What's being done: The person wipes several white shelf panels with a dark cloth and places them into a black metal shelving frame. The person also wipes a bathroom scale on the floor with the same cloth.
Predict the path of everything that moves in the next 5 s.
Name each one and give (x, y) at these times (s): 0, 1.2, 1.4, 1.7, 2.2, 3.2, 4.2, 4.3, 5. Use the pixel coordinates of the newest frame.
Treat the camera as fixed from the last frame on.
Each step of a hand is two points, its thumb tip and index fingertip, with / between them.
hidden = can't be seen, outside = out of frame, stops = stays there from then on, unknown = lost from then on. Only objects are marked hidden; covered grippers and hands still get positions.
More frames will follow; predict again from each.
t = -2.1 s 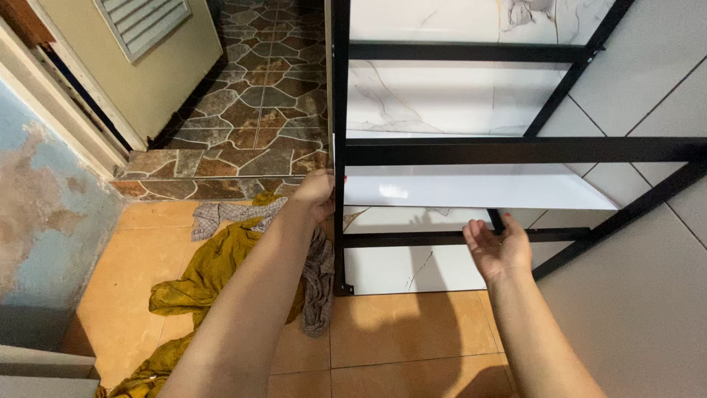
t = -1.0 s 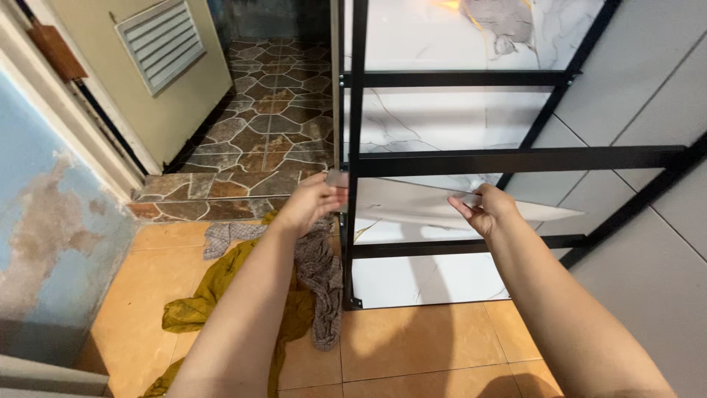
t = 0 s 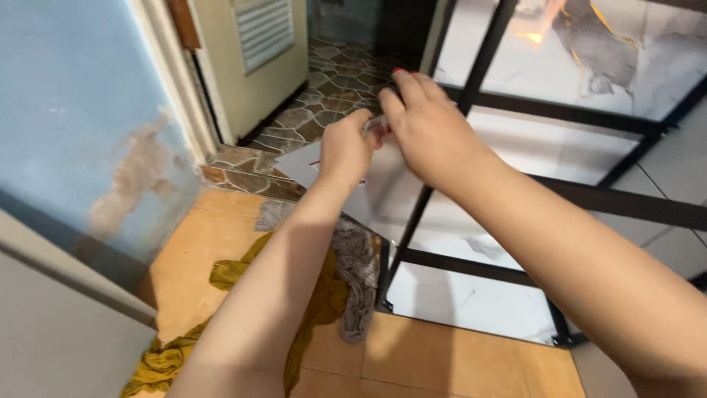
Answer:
white shelf panel with label: (370, 188) outside outside outside outside stops
dark navy and purple cloth: hidden hidden hidden hidden hidden hidden outside outside (122, 239)
left hand: (379, 127)/(377, 118) outside outside outside outside unknown
right hand: (397, 123)/(382, 85) outside outside (33, 241)/(12, 204) (154, 198)/(136, 161) unknown

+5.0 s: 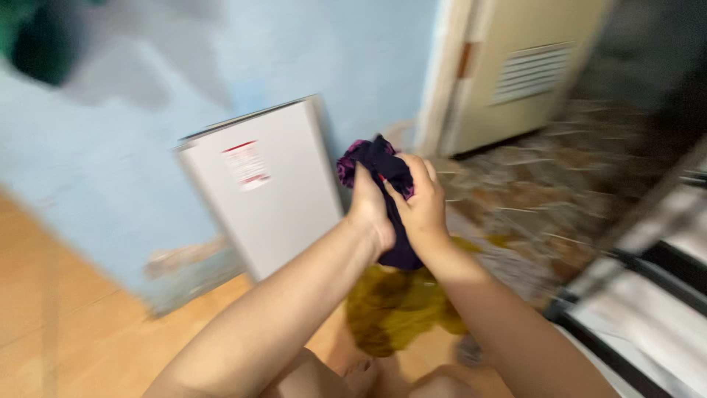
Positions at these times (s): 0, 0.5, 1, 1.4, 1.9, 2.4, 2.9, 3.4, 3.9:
white shelf panel with label: (271, 188) (271, 188) (226, 168) (233, 174) (223, 160) (219, 196) (178, 220) (173, 205) (155, 205)
dark navy and purple cloth: (381, 182) (325, 193) (312, 208) (323, 230) (241, 229) (203, 239) (276, 202) (268, 213) (236, 267)
left hand: (370, 154)/(410, 162) (216, 182)/(196, 173) (199, 178)/(177, 170) (220, 148)/(214, 150) (192, 212)/(213, 209) (119, 261)/(156, 249) (112, 238)/(167, 246) (95, 231)/(153, 238) (78, 224)/(130, 219)
right hand: (384, 182)/(395, 156) (332, 163)/(338, 152) (315, 183)/(319, 172) (331, 203)/(335, 192) (228, 240)/(246, 207) (158, 260)/(153, 225) (261, 152)/(266, 140) (257, 204)/(267, 183) (227, 266)/(204, 253)

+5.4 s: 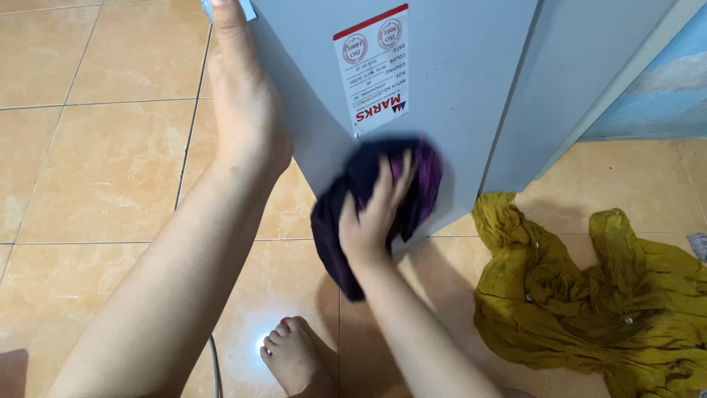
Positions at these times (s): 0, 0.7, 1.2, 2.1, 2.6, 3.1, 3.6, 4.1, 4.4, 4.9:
white shelf panel with label: (398, 99) (400, 119) (464, 104) (144, 188) (150, 215) (157, 263) (172, 249) (197, 259) (186, 243) (176, 236)
dark navy and purple cloth: (373, 205) (398, 259) (528, 215) (238, 294) (58, 306) (178, 201) (319, 231) (280, 107) (170, 214) (86, 202)
left hand: outside/(288, 29) (225, 2)/(295, 27) outside/(333, 29) outside/(128, 96) outside/(54, 178) (48, 236)/(90, 215) (42, 259)/(92, 225) (58, 249)/(100, 227) (55, 235)/(102, 216) (26, 233)/(56, 213)
right hand: (353, 187)/(384, 151) (380, 253)/(405, 234) (574, 204)/(618, 196) (180, 318)/(189, 285) outside (69, 118)/(71, 80) (276, 164)/(290, 155) (255, 152)/(274, 130) (162, 251)/(162, 197) (89, 251)/(71, 212)

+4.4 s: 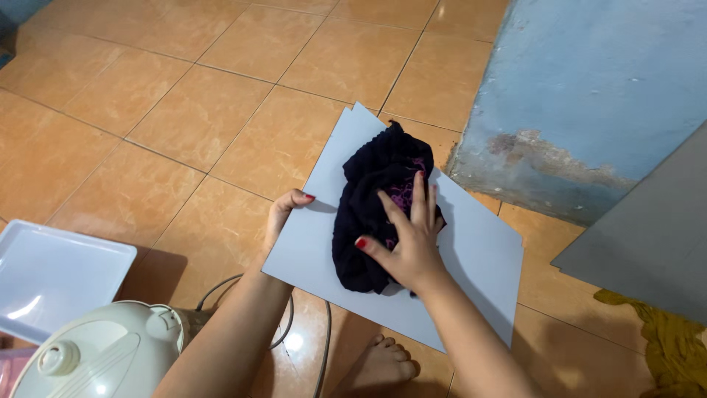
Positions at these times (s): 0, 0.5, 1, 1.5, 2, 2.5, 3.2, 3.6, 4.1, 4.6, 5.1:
white shelf panel with label: (398, 238) (383, 228) (375, 233) (376, 231) (412, 238) (400, 236) (393, 236) (382, 235) (373, 229) (389, 204) (482, 207)
dark navy and purple cloth: (384, 208) (341, 176) (456, 208) (490, 276) (353, 235) (467, 280) (409, 221) (340, 169) (495, 234) (482, 306) (558, 360)
left hand: (310, 194)/(339, 190) (284, 184)/(305, 176) (280, 213)/(308, 199) (292, 202)/(315, 150) (302, 196)/(324, 172) (299, 213)/(315, 173) (287, 200)/(305, 193) (278, 205)/(302, 192) (277, 208)/(296, 168) (314, 158)/(336, 103) (424, 160)/(510, 43)
right hand: (365, 236)/(384, 191) (323, 215)/(328, 180) (443, 202)/(456, 189) (470, 285)/(490, 279) (338, 288)/(350, 254) (449, 319)/(460, 293) (381, 244)/(392, 218) (323, 207)/(327, 173) (482, 236)/(495, 219) (478, 329)/(486, 307) (592, 374)/(604, 365)

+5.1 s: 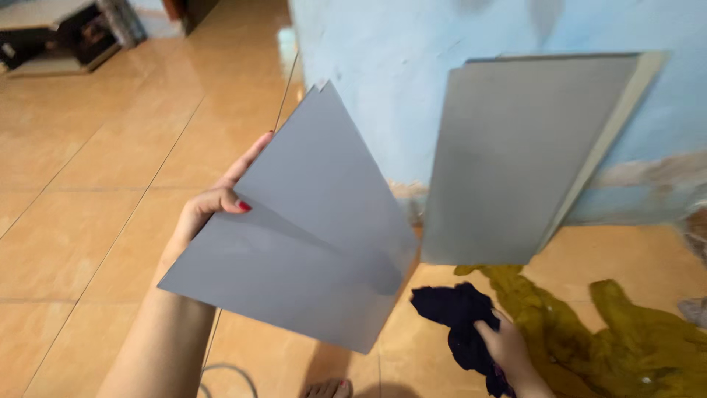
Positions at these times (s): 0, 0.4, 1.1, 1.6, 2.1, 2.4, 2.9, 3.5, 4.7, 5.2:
white shelf panel with label: (304, 232) (266, 235) (513, 183) outside outside outside outside outside hidden hidden
dark navy and purple cloth: (464, 326) (475, 337) (486, 337) (486, 337) (486, 337) (486, 337) (486, 337) (486, 337) hidden hidden
left hand: (246, 216)/(280, 129) (182, 196)/(228, 105) (311, 49)/outside (641, 148)/(668, 80) (545, 134)/(572, 86) (595, 100)/(648, 43) outside outside outside outside
right hand: (475, 323)/(482, 312) (470, 312)/(482, 301) outside unknown

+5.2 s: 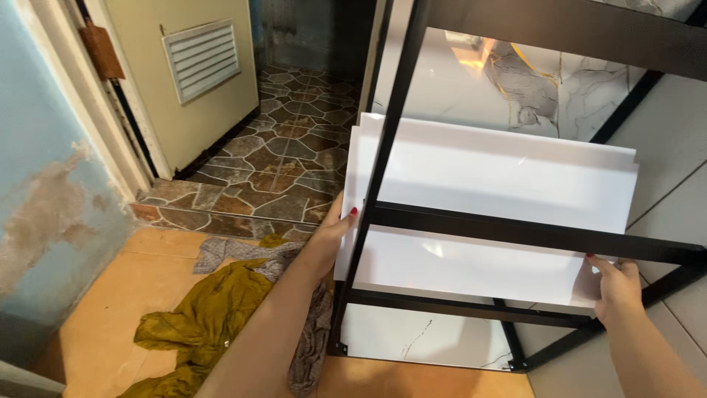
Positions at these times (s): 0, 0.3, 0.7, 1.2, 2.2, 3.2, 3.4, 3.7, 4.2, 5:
white shelf panel with label: (486, 208) (479, 215) (475, 220) (469, 221) (475, 221) (480, 219) (481, 218) (479, 219) (478, 218) (485, 242)
left hand: (357, 209)/(347, 187) (353, 210)/(353, 199) (361, 229)/(355, 209) (364, 227)/(357, 209) (361, 227)/(359, 210) (361, 210)/(366, 197) (367, 204)/(370, 195) (369, 203)/(370, 192) (368, 201)/(363, 195) (357, 239)/(362, 236)
right hand: (587, 257)/(605, 245) (588, 249)/(607, 252) (580, 238)/(596, 239) (572, 248)/(593, 251) (578, 322)/(566, 326) (584, 290)/(582, 284) (587, 290)/(582, 286) (584, 289)/(581, 284) (579, 290)/(576, 282) (574, 266)/(586, 257)

